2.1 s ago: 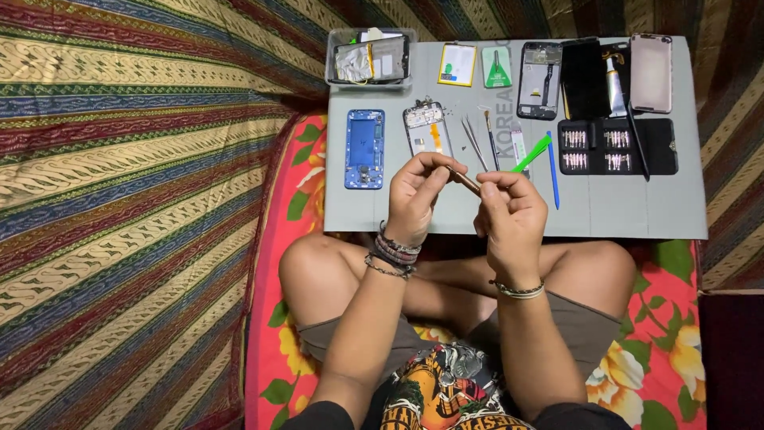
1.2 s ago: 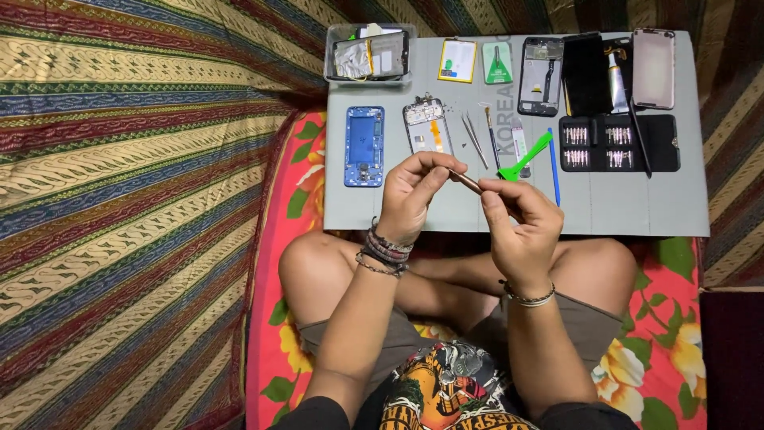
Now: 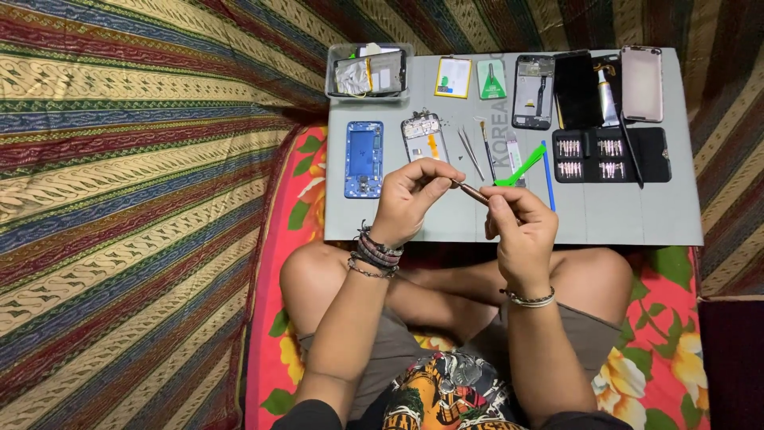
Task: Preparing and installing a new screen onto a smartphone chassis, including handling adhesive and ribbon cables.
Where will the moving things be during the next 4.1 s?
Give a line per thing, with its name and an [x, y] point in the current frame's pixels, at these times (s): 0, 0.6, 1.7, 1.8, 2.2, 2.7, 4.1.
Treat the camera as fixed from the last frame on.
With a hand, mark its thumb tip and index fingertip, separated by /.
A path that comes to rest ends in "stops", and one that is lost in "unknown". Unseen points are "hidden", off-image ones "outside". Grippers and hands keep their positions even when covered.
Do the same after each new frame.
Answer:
copper-colored precision screwdriver: [483, 199] [481, 195] [480, 193] [480, 192] [487, 192] [490, 181] [465, 169]
left hand: [448, 179]/[455, 174] [449, 179]/[454, 179] [464, 181]/[472, 173] [466, 182]/[474, 173] [451, 171]/[463, 169] [421, 190]/[421, 173] [414, 190]/[419, 178]
right hand: [495, 196]/[486, 191] [486, 194]/[483, 188] [489, 196]/[481, 193] [489, 195]/[482, 194] [488, 201]/[490, 184] [491, 178]/[490, 174] [455, 174]/[456, 167]

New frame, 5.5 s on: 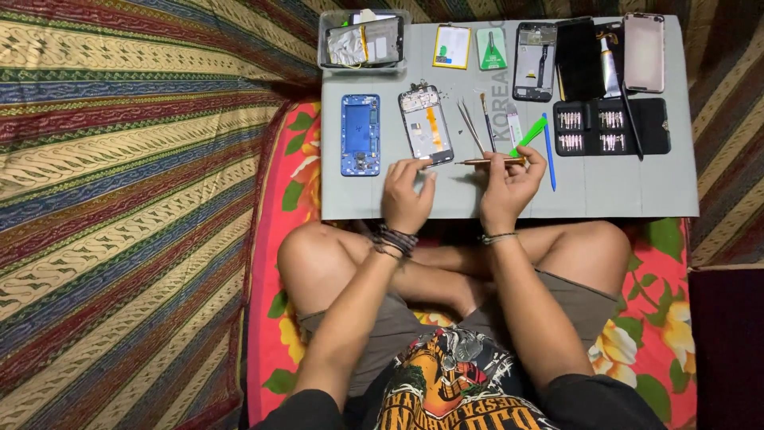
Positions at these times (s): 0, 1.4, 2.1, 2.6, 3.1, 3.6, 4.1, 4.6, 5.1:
copper-colored precision screwdriver: [493, 161] [527, 175] [525, 181] [519, 178] [520, 169] [483, 155] [483, 153] [477, 152] [455, 132]
left hand: [433, 173]/[433, 163] [469, 170]/[470, 161] [468, 176]/[471, 170] [466, 179]/[469, 174] [451, 170]/[447, 155] [428, 169]/[424, 151] stops
right hand: [499, 154]/[522, 147] [544, 171]/[581, 168] [532, 175]/[576, 170] [518, 175]/[574, 155] [519, 167]/[570, 156] [474, 156]/[499, 137] [471, 156]/[495, 135] [467, 155]/[484, 132] [454, 137]/[466, 132]

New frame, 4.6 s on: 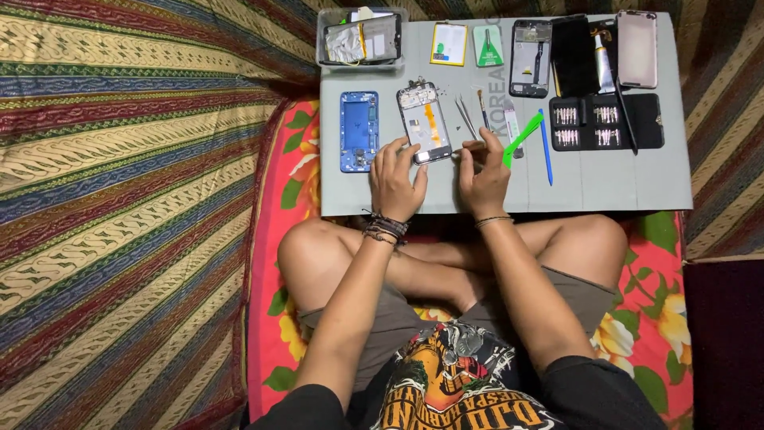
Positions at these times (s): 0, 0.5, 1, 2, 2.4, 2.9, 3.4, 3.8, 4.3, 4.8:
copper-colored precision screwdriver: [476, 147] [454, 128] [452, 131] [449, 137] [447, 137] [470, 126] [462, 130] [456, 129] [456, 130] [469, 156]
right hand: [466, 150]/[483, 127] [453, 132]/[465, 127] [449, 142]/[457, 128] [455, 139]/[462, 128] [452, 138]/[459, 127] [474, 127]/[484, 125] [458, 132]/[462, 127] [453, 134]/[457, 130] [454, 134]/[458, 129] [470, 159]/[470, 152]

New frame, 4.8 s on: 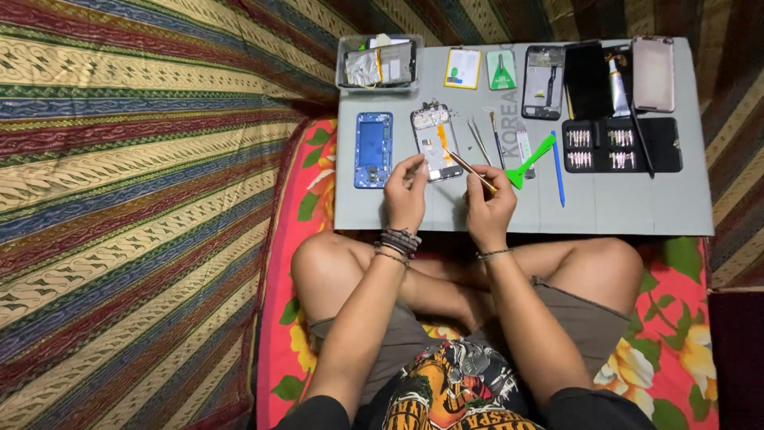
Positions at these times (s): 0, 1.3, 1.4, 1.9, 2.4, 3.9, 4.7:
copper-colored precision screwdriver: [473, 173] [468, 188] [470, 187] [468, 183] [495, 169] [453, 154] [437, 150]
left hand: [424, 168]/[422, 157] [427, 161]/[439, 156] [428, 162]/[440, 157] [433, 164]/[444, 152] [404, 167]/[398, 149] [420, 175]/[411, 165] [419, 175]/[410, 167]
right hand: [474, 176]/[475, 169] [471, 189]/[470, 186] [474, 189]/[472, 186] [476, 189]/[473, 185] [496, 169]/[500, 172] [447, 159]/[455, 132] [434, 158]/[436, 131]

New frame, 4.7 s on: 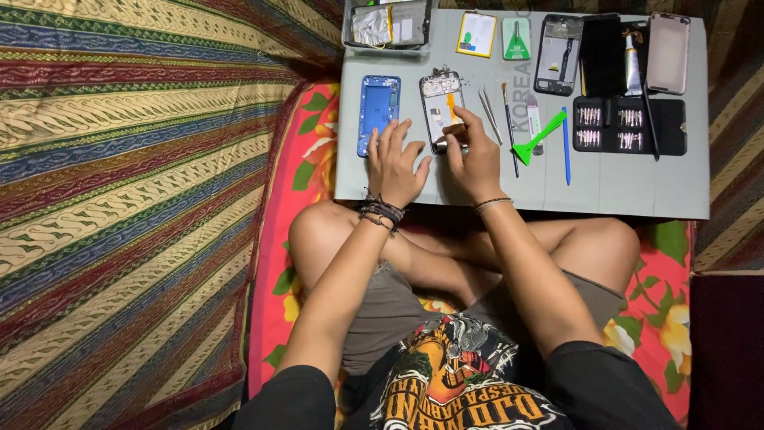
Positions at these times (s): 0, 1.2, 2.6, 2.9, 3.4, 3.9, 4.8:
copper-colored precision screwdriver: [455, 129] [431, 122] hidden hidden hidden hidden [497, 129]
left hand: [431, 155]/[422, 146] [420, 154]/[420, 146] [419, 158]/[412, 146] [420, 156]/[415, 143] [420, 152]/[421, 142] [433, 248]/[412, 250] [453, 161]/[437, 118]
right hand: [451, 137]/[456, 108] [437, 126]/[444, 115] [434, 123]/[439, 121] [438, 121]/[442, 121] [439, 118]/[442, 120] [432, 134]/[443, 131] [491, 154]/[487, 133]

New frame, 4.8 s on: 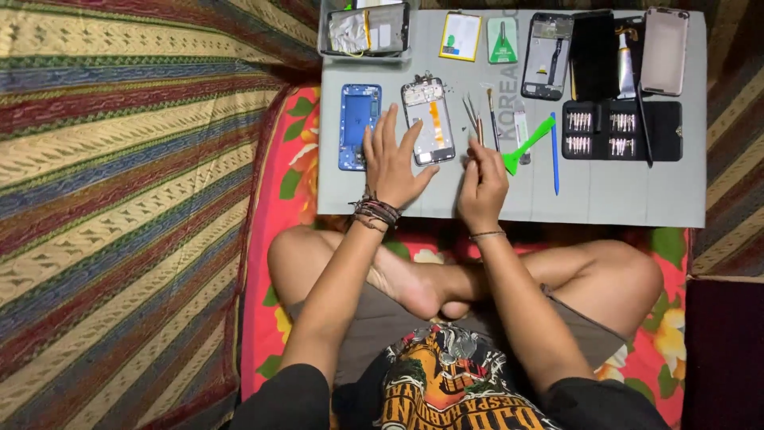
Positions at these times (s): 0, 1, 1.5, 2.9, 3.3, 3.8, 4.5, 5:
copper-colored precision screwdriver: [480, 136] [470, 139] [461, 150] [442, 122] [471, 118] [466, 128] [461, 135] [466, 135]
left hand: [437, 166]/[419, 123] [426, 161]/[413, 143] [424, 158]/[412, 137] [428, 137]/[414, 123] [399, 135]/[409, 119] [394, 144]/[402, 132] [398, 151]/[410, 155] [415, 166]/[433, 156]
right hand: [473, 162]/[469, 140] [461, 161]/[459, 142] [453, 169]/[450, 152] [439, 146]/[433, 124] [470, 146]/[466, 125] [465, 158]/[461, 132] [463, 159]/[456, 140] [470, 159]/[463, 143]

